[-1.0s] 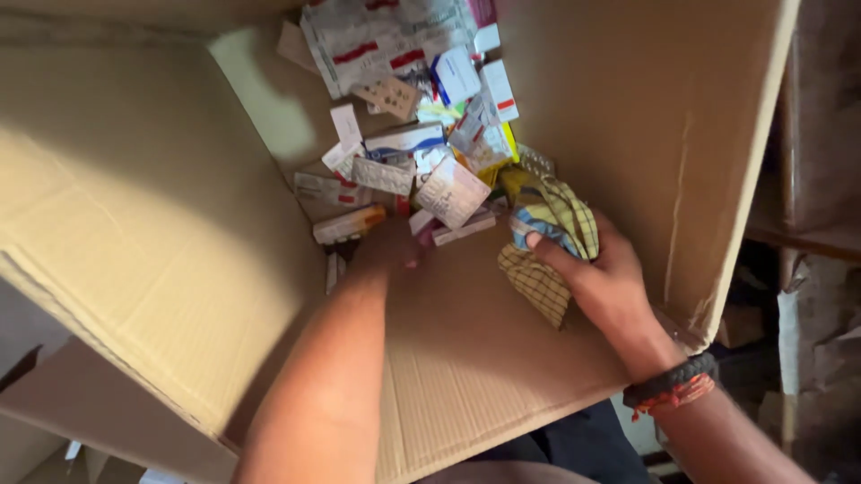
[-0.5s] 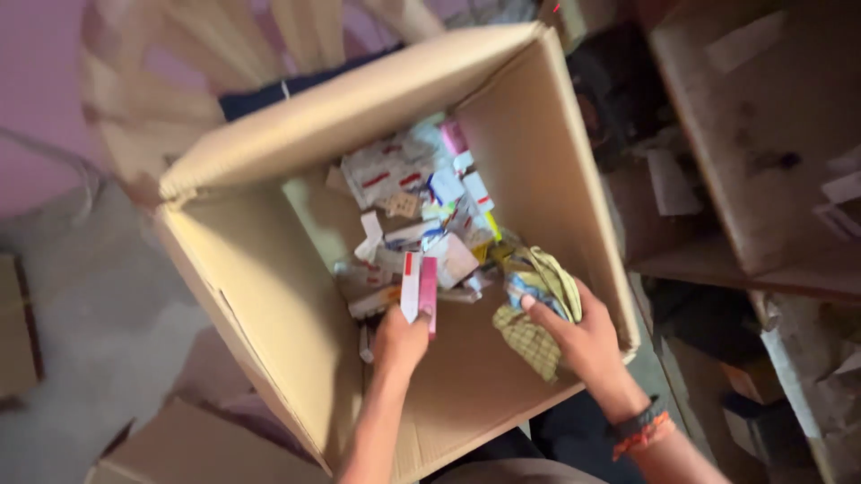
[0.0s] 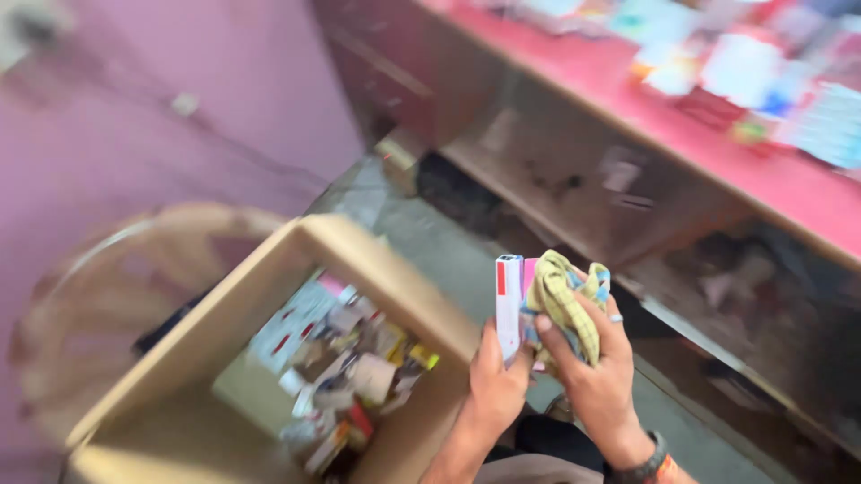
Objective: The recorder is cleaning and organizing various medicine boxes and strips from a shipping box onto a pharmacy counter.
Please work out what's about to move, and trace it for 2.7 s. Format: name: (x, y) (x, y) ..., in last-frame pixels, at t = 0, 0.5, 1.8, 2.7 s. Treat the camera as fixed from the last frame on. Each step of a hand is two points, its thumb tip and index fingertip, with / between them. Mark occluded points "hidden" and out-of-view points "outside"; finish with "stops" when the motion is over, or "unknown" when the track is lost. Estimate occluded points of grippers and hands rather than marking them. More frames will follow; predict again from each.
yellow checked cloth: (565, 298) outside outside outside
slim white medicine box with red mark: (509, 304) (851, 360) outside outside
slim pink medicine box: (530, 296) outside hidden outside
left hand: (530, 341)/(519, 321) outside outside outside
right hand: (541, 323)/(557, 290) outside outside outside

